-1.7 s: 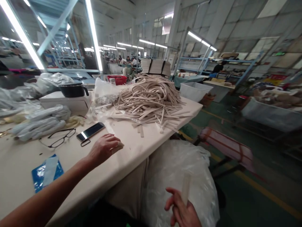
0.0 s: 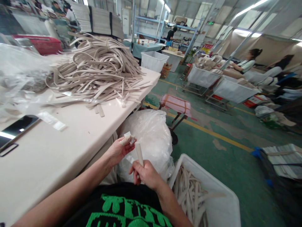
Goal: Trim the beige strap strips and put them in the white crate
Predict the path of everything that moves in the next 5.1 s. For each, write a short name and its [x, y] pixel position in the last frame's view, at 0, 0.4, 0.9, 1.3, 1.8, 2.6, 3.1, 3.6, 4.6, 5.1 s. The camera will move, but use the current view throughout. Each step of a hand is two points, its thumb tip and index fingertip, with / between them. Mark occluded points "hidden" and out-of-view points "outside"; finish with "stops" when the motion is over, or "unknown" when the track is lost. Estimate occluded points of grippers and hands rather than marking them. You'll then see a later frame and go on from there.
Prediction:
beige strap strip: [140, 156] [137, 156] [141, 161] [142, 158] [141, 150] [141, 147] [142, 163] [144, 163] [142, 157] [151, 167]
clear plastic sleeve: [128, 137] [128, 137] [129, 135] [130, 131] [136, 136] [133, 131] [135, 149] [135, 149] [134, 147] [143, 158]
left hand: [132, 135]/[132, 139] [133, 137]/[134, 140] [136, 140]/[137, 142] [140, 145]/[141, 146] [143, 149]/[144, 152] [140, 142]/[141, 139] [143, 156]/[145, 159] [143, 155]/[146, 159] [141, 152]/[143, 153] [138, 147]/[144, 149]
right hand: [133, 159]/[130, 173] [130, 161]/[128, 174] [142, 167]/[138, 174] [144, 165]/[141, 173] [145, 163]/[142, 171] [148, 166]/[143, 172] [154, 184]/[154, 198] [151, 176]/[150, 186] [150, 171]/[145, 166] [172, 174]/[166, 175]

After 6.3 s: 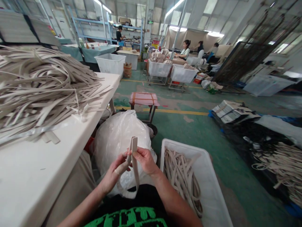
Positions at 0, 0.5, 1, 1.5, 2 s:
beige strap strip: [130, 193] [128, 186] [132, 187] [133, 190] [135, 180]
clear plastic sleeve: [121, 188] [121, 177] [124, 184] [126, 185] hidden
left hand: [127, 160]/[131, 158] [120, 151]/[127, 154] [129, 159]/[130, 168] [129, 158]/[133, 163] [135, 166]/[138, 170]
right hand: [134, 152]/[128, 154] [134, 152]/[130, 154] [133, 148]/[135, 154] [134, 148]/[129, 146] [132, 154]/[128, 157]

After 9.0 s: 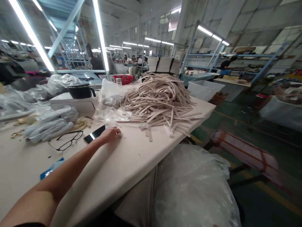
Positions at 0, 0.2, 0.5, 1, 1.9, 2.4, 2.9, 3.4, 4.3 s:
clear plastic sleeve: [113, 126] [119, 129] [146, 155] [168, 157] [176, 188] [178, 201] [210, 198] [198, 203] [190, 203]
left hand: [121, 136]/[121, 135] [126, 136]/[126, 137] [145, 169]/[152, 169] [158, 190]/[161, 176] [183, 215]/[171, 217] [172, 195]/[169, 204] [159, 166]/[160, 161] [194, 210]/[189, 209] outside

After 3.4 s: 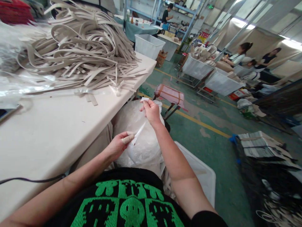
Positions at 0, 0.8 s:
left hand: [136, 136]/[135, 138] [139, 158]/[140, 156]

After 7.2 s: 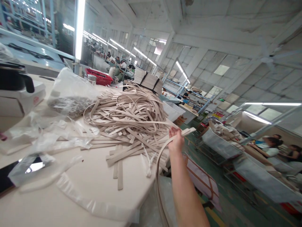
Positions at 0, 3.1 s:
bunch of beige strap strips: [171, 139] [136, 154]
right hand: [178, 130]/[176, 128] [120, 143]/[120, 141]

